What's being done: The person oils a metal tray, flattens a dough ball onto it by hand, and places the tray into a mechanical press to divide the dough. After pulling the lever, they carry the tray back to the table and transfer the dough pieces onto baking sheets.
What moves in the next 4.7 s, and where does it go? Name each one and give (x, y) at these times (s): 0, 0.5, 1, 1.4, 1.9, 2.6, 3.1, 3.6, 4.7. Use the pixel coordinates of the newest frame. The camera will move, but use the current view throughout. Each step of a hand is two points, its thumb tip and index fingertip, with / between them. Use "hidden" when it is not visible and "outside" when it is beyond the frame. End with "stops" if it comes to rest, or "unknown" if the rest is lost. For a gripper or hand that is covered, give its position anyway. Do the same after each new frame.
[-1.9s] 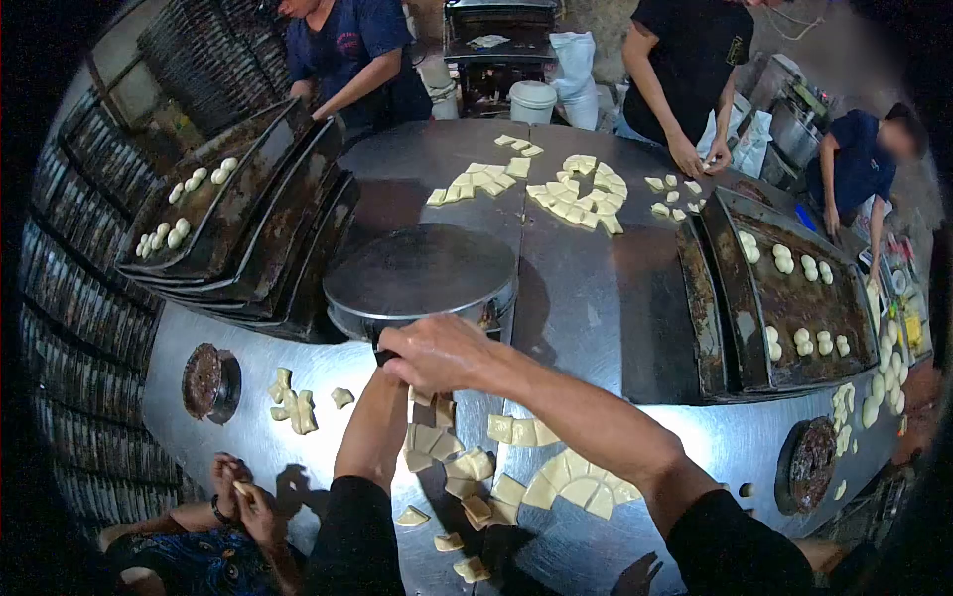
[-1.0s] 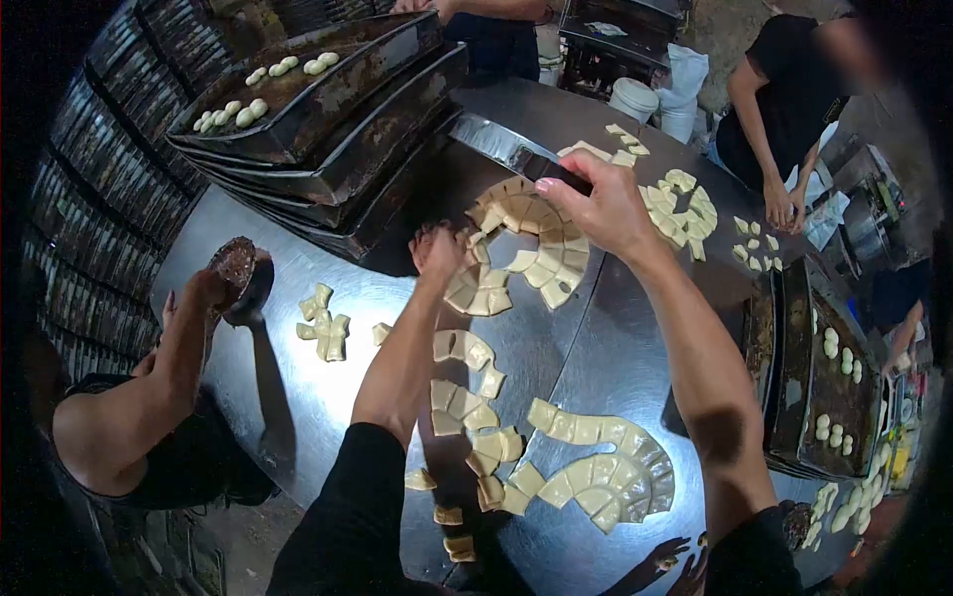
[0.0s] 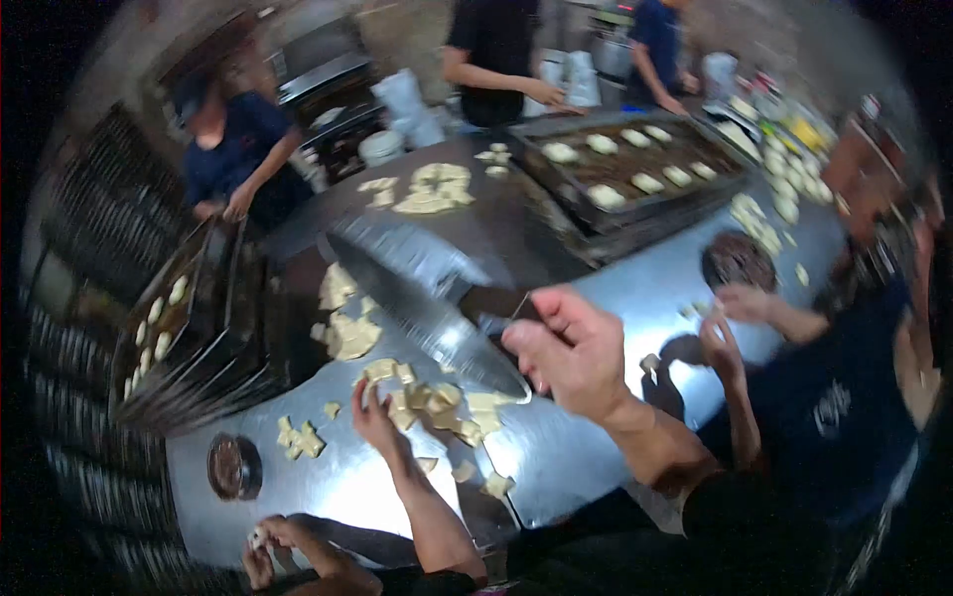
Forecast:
round metal tray with handle: (424, 313) (636, 586) (822, 524) (850, 437) (839, 313) (810, 257) (803, 243) stops
wooden brush with orange tip: hidden hidden hidden (851, 213) (851, 213) (845, 202) (851, 223) (834, 209) (826, 186)
left hand: (370, 388)/(363, 379) (511, 495)/(507, 497) (778, 506)/(770, 515) (841, 406)/(842, 411) (852, 291)/(845, 285) (826, 237)/(818, 234) (808, 223)/(803, 221) (810, 220)/(804, 220) (810, 216)/(805, 211)
right hand: (507, 332)/(508, 316) outside (853, 558)/(854, 554) (899, 459)/(898, 460) (875, 323)/(873, 329) (840, 210)/(838, 203) (850, 226)/(846, 226) (841, 230)/(837, 227) (831, 189)/(830, 186)

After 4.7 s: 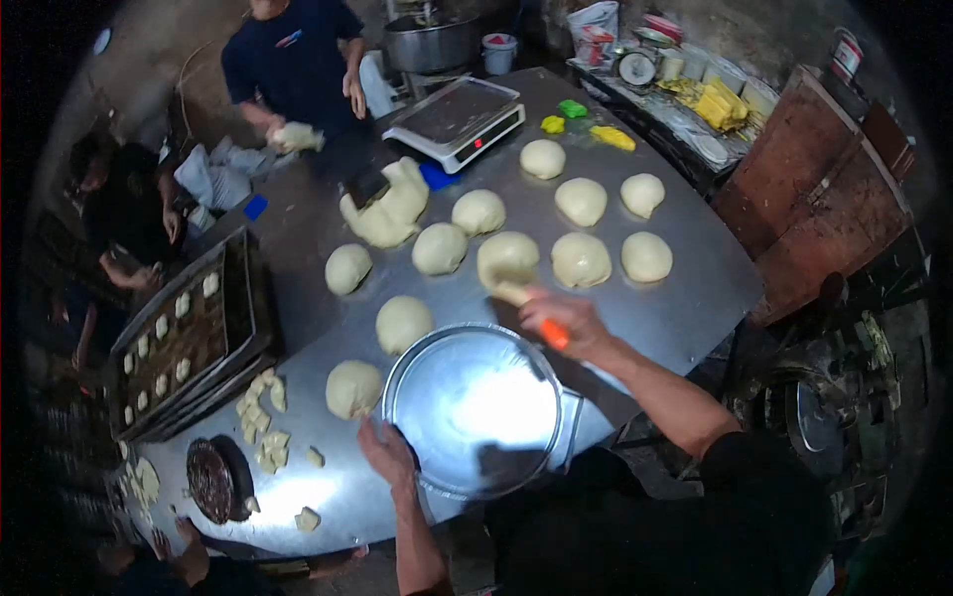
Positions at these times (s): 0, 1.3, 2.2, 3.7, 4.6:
large dough ball: (581, 259) (629, 355) (633, 349) (636, 339) (632, 330)
wooden brush with orange tip: (532, 313) (720, 276) stops
left hand: (391, 421)/(375, 409) (643, 336)/(630, 321) (637, 338)/(620, 306) (665, 406)/(670, 370) (626, 343)/(617, 307)
right hand: (534, 336)/(530, 325) (645, 338)/(649, 330) (638, 318)/(632, 287) (651, 347)/(654, 313) (662, 319)/(658, 292)

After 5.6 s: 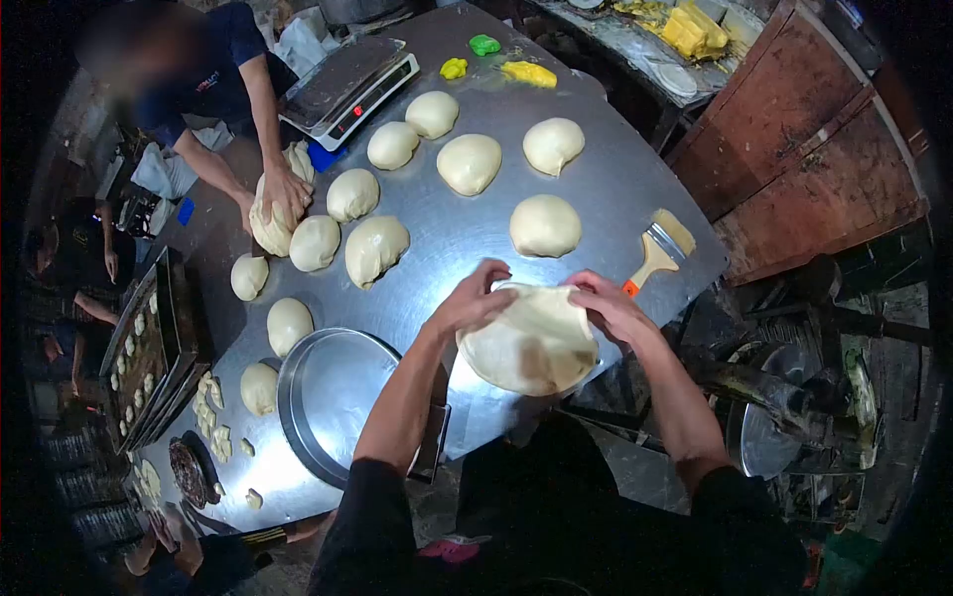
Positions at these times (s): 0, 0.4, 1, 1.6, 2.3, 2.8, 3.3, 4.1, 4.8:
round metal tray with handle: (345, 405) (345, 405) (345, 405) (386, 429) (419, 432) (435, 425) (439, 417) (432, 427) (435, 432)
large dough ball: (529, 340) (459, 366) (339, 420) (376, 432) (412, 435) (427, 428) (433, 421) (426, 428) (428, 432)
left hand: (513, 285)/(511, 279) (429, 355)/(427, 344) (322, 402)/(299, 369) (373, 438)/(350, 405) (411, 424)/(409, 387) (419, 424)/(399, 385) (417, 431)/(400, 394) (405, 414)/(397, 382) (417, 416)/(402, 379)
right hand: (571, 296)/(564, 293) (490, 368)/(496, 342) (327, 389)/(340, 353) (377, 425)/(380, 386) (417, 425)/(446, 396) (439, 415)/(464, 383) (436, 389)/(444, 358) (441, 382)/(456, 357) (442, 394)/(459, 370)

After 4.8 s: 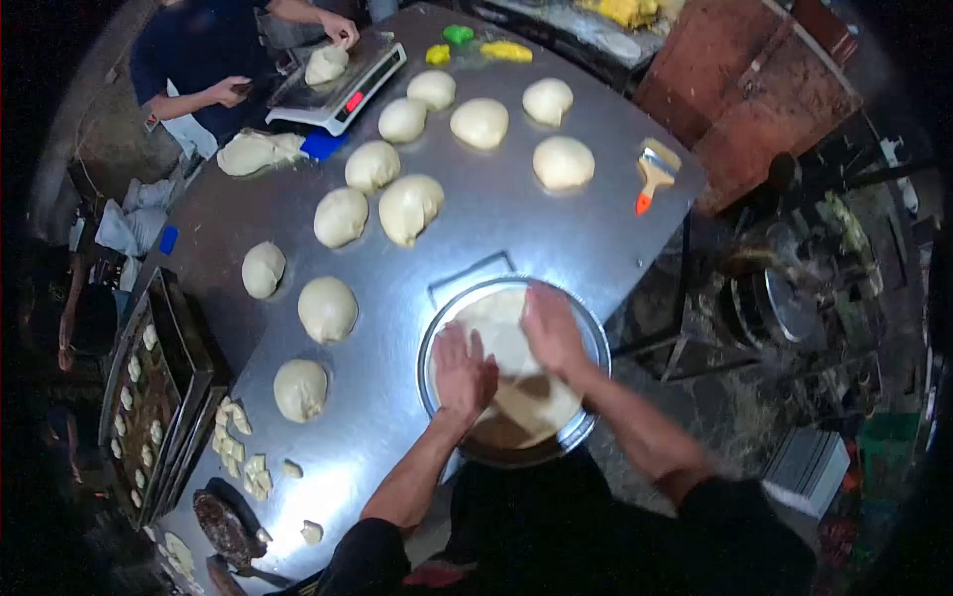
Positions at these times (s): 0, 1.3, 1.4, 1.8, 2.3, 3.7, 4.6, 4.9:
round metal tray with handle: (514, 371) (498, 368) (496, 371) (489, 374) (491, 364) (493, 380) (516, 362) (517, 355)
large dough ball: (512, 368) (497, 372) (495, 376) (486, 376) (488, 367) (492, 381) (515, 365) (517, 354)
left hand: (494, 357)/(472, 320) (418, 332)/(419, 311) (414, 341)/(414, 321) (441, 363)/(423, 333) (404, 342)/(400, 326) (475, 365)/(449, 332) (437, 309)/(434, 291) (424, 365)/(421, 359)
right hand: (521, 319)/(527, 297) (458, 354)/(454, 315) (460, 347)/(455, 310) (476, 330)/(478, 295) (437, 348)/(439, 306) (496, 341)/(490, 310) (469, 340)/(470, 298) (447, 380)/(441, 336)

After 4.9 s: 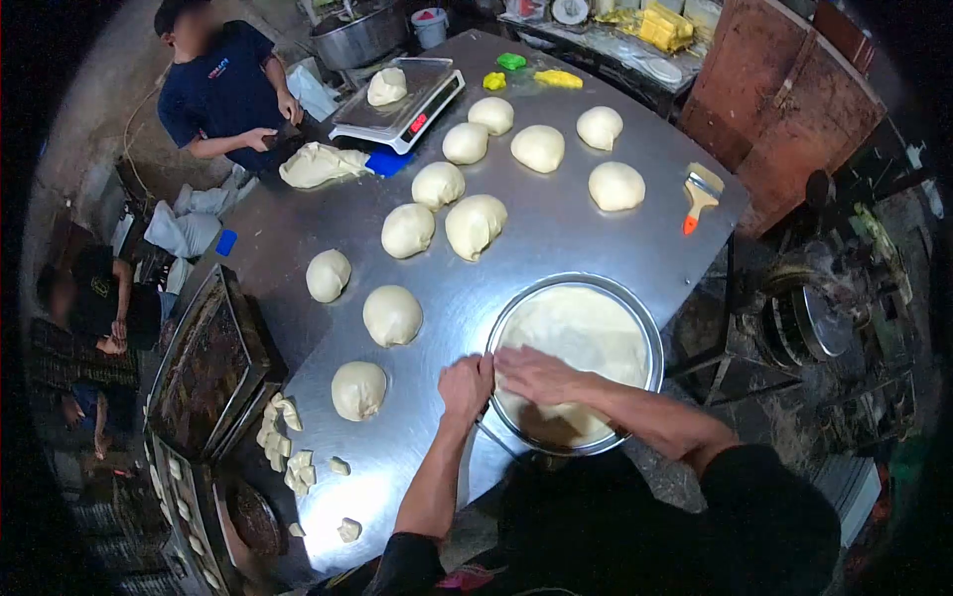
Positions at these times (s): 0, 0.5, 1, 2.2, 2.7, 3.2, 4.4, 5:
round metal tray with handle: (573, 364) (564, 362) (568, 366) (571, 370) (551, 387) (543, 385) (552, 364) (562, 363)
large dough ball: (573, 362) (561, 365) (567, 365) (568, 373) (549, 387) (542, 385) (549, 366) (564, 363)
left hand: (484, 371)/(481, 366) (482, 362)/(469, 341) (551, 349)/(525, 318) (504, 347)/(496, 318) (533, 349)/(521, 319) (521, 365)/(512, 334) (472, 395)/(457, 372) (463, 380)/(451, 364)
right hand: (506, 385)/(503, 344) (552, 323)/(549, 290) (579, 335)/(579, 299) (552, 334)/(567, 299) (558, 352)/(573, 313) (537, 355)/(538, 317) (539, 361)/(536, 321) (640, 340)/(650, 317)

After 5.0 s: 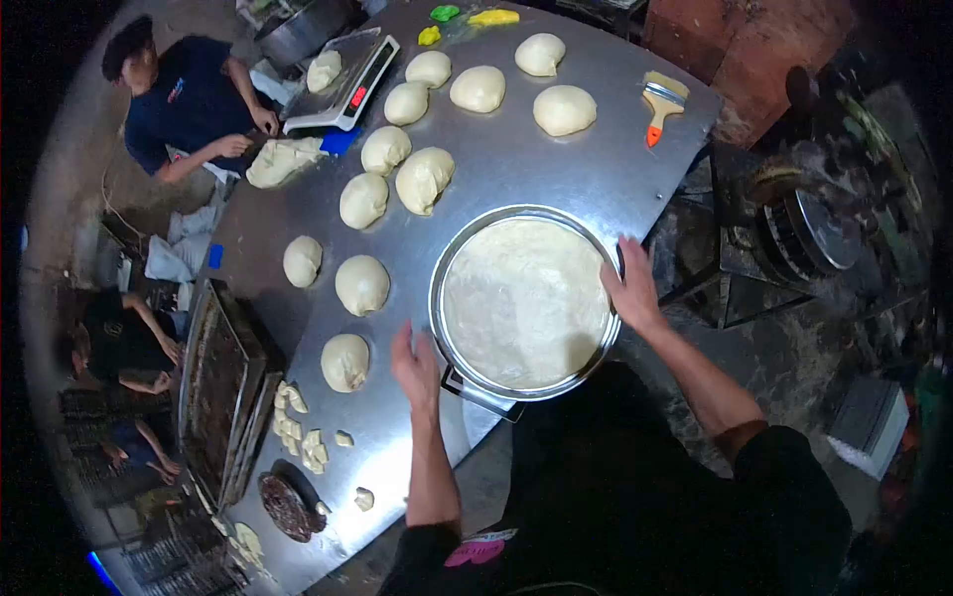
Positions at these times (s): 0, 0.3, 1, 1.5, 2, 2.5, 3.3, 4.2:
round metal tray with handle: (526, 302) (557, 317) (756, 332) (784, 240) (793, 243) stops
large dough ball: (526, 302) (555, 318) (755, 331) hidden hidden hidden hidden hidden
long metal press lever: hidden hidden hidden hidden hidden (871, 296) (881, 349) (873, 333)
yellow-green press latch handle: (880, 145) (880, 145) (880, 145) (880, 145) (877, 157) (862, 155) stops
left hand: (425, 335)/(413, 321) (479, 397)/(472, 374) (702, 368)/(708, 352) (767, 275)/(767, 278) (870, 121)/(860, 109) (852, 422)/(849, 419) (885, 174)/(891, 156) (837, 410)/(838, 409)
right hand: (605, 266)/(614, 240) (635, 319)/(624, 317) (789, 363)/(777, 367) unknown

